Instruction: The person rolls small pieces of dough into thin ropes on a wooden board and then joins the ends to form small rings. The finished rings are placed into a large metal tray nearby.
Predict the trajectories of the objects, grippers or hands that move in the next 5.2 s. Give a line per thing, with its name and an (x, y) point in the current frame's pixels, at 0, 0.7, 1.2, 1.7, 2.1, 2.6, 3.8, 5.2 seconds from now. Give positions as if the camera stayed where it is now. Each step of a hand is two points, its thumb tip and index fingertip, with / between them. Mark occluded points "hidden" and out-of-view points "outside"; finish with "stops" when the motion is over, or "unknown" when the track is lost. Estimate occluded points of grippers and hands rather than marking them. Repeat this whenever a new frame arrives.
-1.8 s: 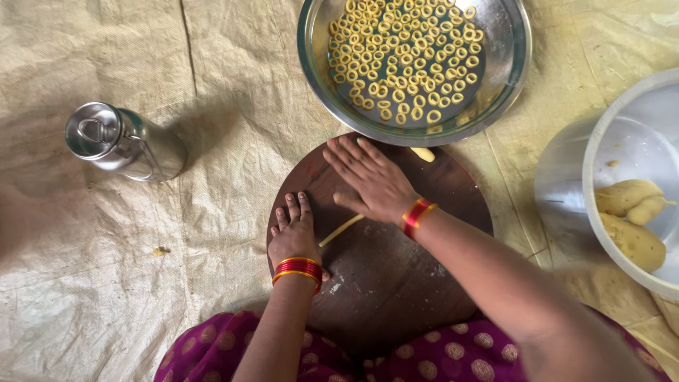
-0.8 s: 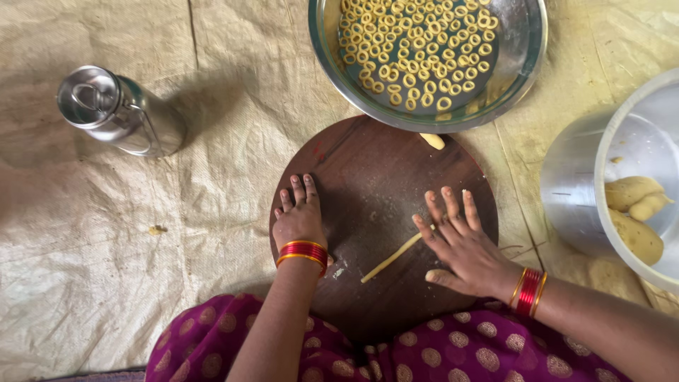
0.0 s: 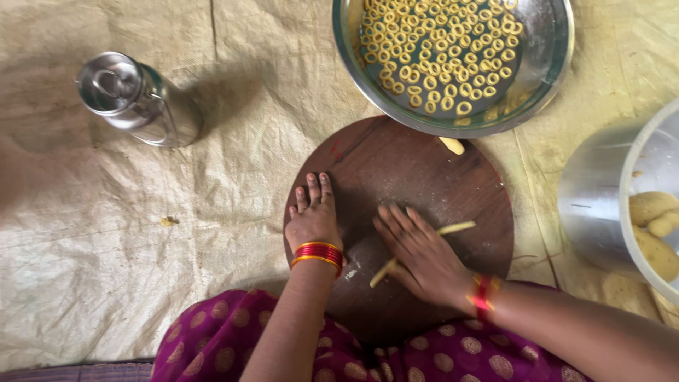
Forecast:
thin dough rope: (420, 241) (420, 241) (414, 241) (408, 218) (404, 209) (417, 252) (421, 240) (416, 223)
left hand: (338, 257)/(321, 175) (312, 231)/(330, 171) (311, 221)/(307, 154) (314, 221)/(290, 153) (317, 176)/(279, 153) (341, 230)/(325, 170) (327, 241)/(326, 175) (328, 234)/(331, 175)
right hand: (386, 267)/(380, 220) (371, 294)/(369, 237) (357, 288)/(354, 237) (329, 231)/(331, 187) (316, 219)/(322, 168) (394, 286)/(399, 228) (427, 232)/(423, 179) (358, 205)/(364, 159)

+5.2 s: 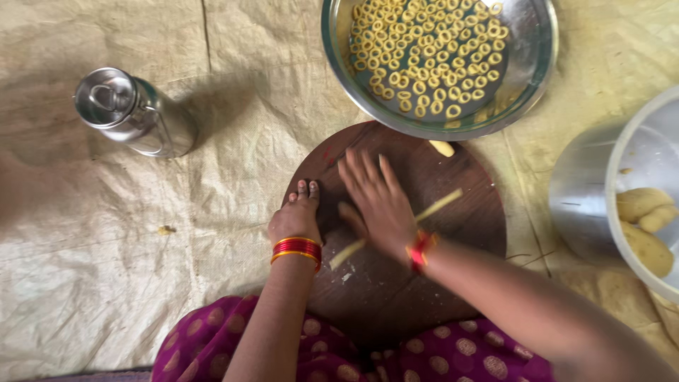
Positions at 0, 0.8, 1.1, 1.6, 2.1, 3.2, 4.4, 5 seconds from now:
thin dough rope: (398, 226) (404, 226) (407, 238) (398, 208) (408, 263) (418, 243) (405, 200) (418, 229)
left hand: (312, 240)/(314, 180) (312, 237)/(303, 167) (308, 218)/(296, 162) (319, 220)/(294, 155) (326, 181)/(288, 157) (310, 206)/(317, 171) stops
right hand: (341, 209)/(345, 163) (332, 238)/(332, 191) (338, 267)/(332, 219) (320, 197)/(320, 154) (319, 300)/(325, 247) (339, 253)/(347, 197) (373, 182)/(378, 134) (413, 207)/(411, 164)

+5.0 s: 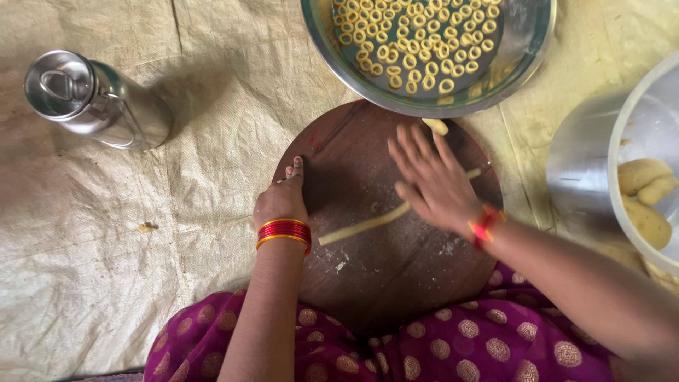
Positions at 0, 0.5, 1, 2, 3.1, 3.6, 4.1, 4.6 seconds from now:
thin dough rope: (404, 209) (411, 237) (405, 205) (417, 239) (400, 198) (409, 245) (408, 257) (414, 243)
left hand: (287, 194)/(296, 156) (287, 182)/(296, 156) (296, 220)/(294, 153) (287, 207)/(295, 153) (289, 210)/(284, 140) (290, 201)/(289, 133) (288, 205)/(287, 134) (284, 197)/(282, 130)
right hand: (397, 186)/(395, 141) (451, 247)/(447, 189) (424, 177)/(417, 133) (427, 261)/(412, 212) (319, 202)/(317, 153) (318, 281)/(314, 231) (315, 301)/(315, 245) (314, 295)/(317, 229)

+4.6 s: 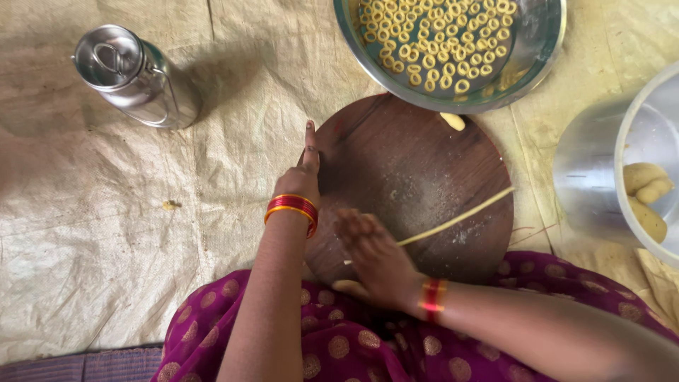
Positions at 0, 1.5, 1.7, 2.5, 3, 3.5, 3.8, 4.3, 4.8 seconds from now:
thin dough rope: (434, 230) (422, 226) (435, 228) (418, 187) (424, 185) (430, 188) stops
left hand: (305, 185)/(307, 120) (334, 256)/(335, 251) (378, 253)/(372, 250) (399, 195)/(408, 204) (403, 198)/(407, 205) (398, 197)/(399, 197) (402, 203)/(400, 202) (401, 201)/(403, 203) (395, 186)/(397, 183)
right hand: (334, 279)/(339, 215) (435, 177)/(416, 178) (414, 230)/(390, 202) (416, 197)/(401, 185) (420, 195)/(405, 179) (424, 187)/(408, 176) (422, 183)/(407, 172) (418, 182)/(406, 169) (402, 191)/(390, 180)

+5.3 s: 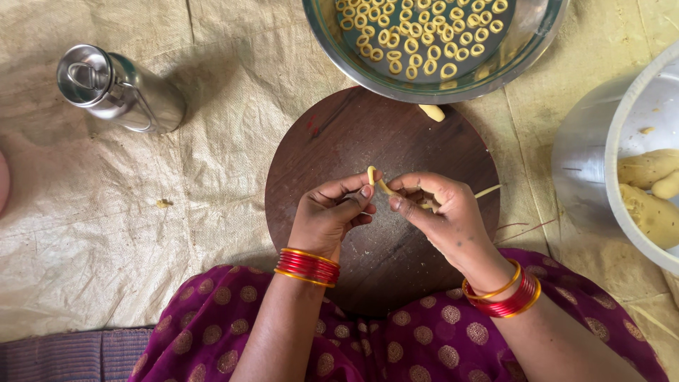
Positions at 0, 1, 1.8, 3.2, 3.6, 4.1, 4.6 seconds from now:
thin dough rope: (424, 203) (429, 196) (433, 187) (428, 193) stops
small dough ring: hidden (389, 183) (375, 175) (334, 199) stops
left hand: (369, 190)/(375, 178) (384, 196)/(387, 182) (380, 195)/(375, 180) (327, 204)/(331, 202) (364, 185)/(372, 188) (379, 198)/(385, 212) (389, 217)/(391, 216)
right hand: (392, 203)/(387, 188) (403, 196)/(395, 191) (417, 182)/(409, 181) (426, 169)/(410, 176) (395, 202)/(381, 189) (399, 207)/(388, 174) (400, 200)/(392, 174)

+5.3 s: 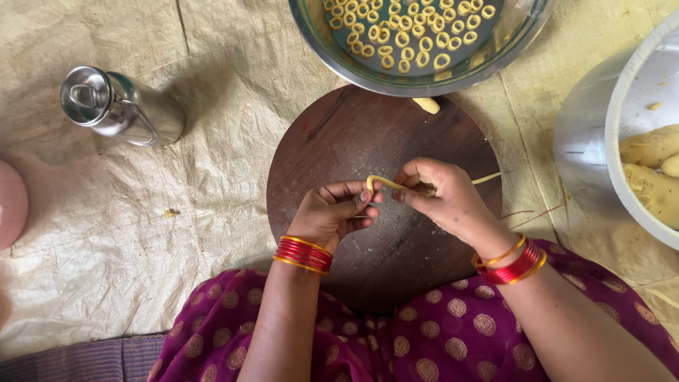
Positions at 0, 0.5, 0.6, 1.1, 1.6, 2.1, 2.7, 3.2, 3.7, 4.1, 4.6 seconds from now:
thin dough rope: (416, 190) (420, 200) (420, 201) (424, 191) (427, 190) (432, 191) (433, 191) (434, 190) (432, 191) (416, 196) (416, 200)
small dough ring: hidden hidden hidden (386, 176) (390, 177) (378, 176) (389, 183) (326, 189) stops
left hand: (367, 192)/(375, 188) (370, 188)/(374, 177) (372, 190)/(374, 177) (382, 190)/(381, 174) (374, 184)/(381, 178) (379, 191)/(377, 178) (381, 194)/(383, 186) (318, 195)/(318, 193) (307, 197)/(311, 199) (383, 201)/(391, 177) (389, 199)/(387, 191)
right hand: (396, 197)/(396, 186) (391, 203)/(391, 192) (390, 203)/(391, 195) (394, 197)/(388, 193) (399, 194)/(394, 193) (414, 178)/(409, 178) (415, 175)/(409, 175) (416, 173)/(411, 176) (416, 171)/(410, 175) (411, 193)/(395, 189) (417, 202)/(396, 191)

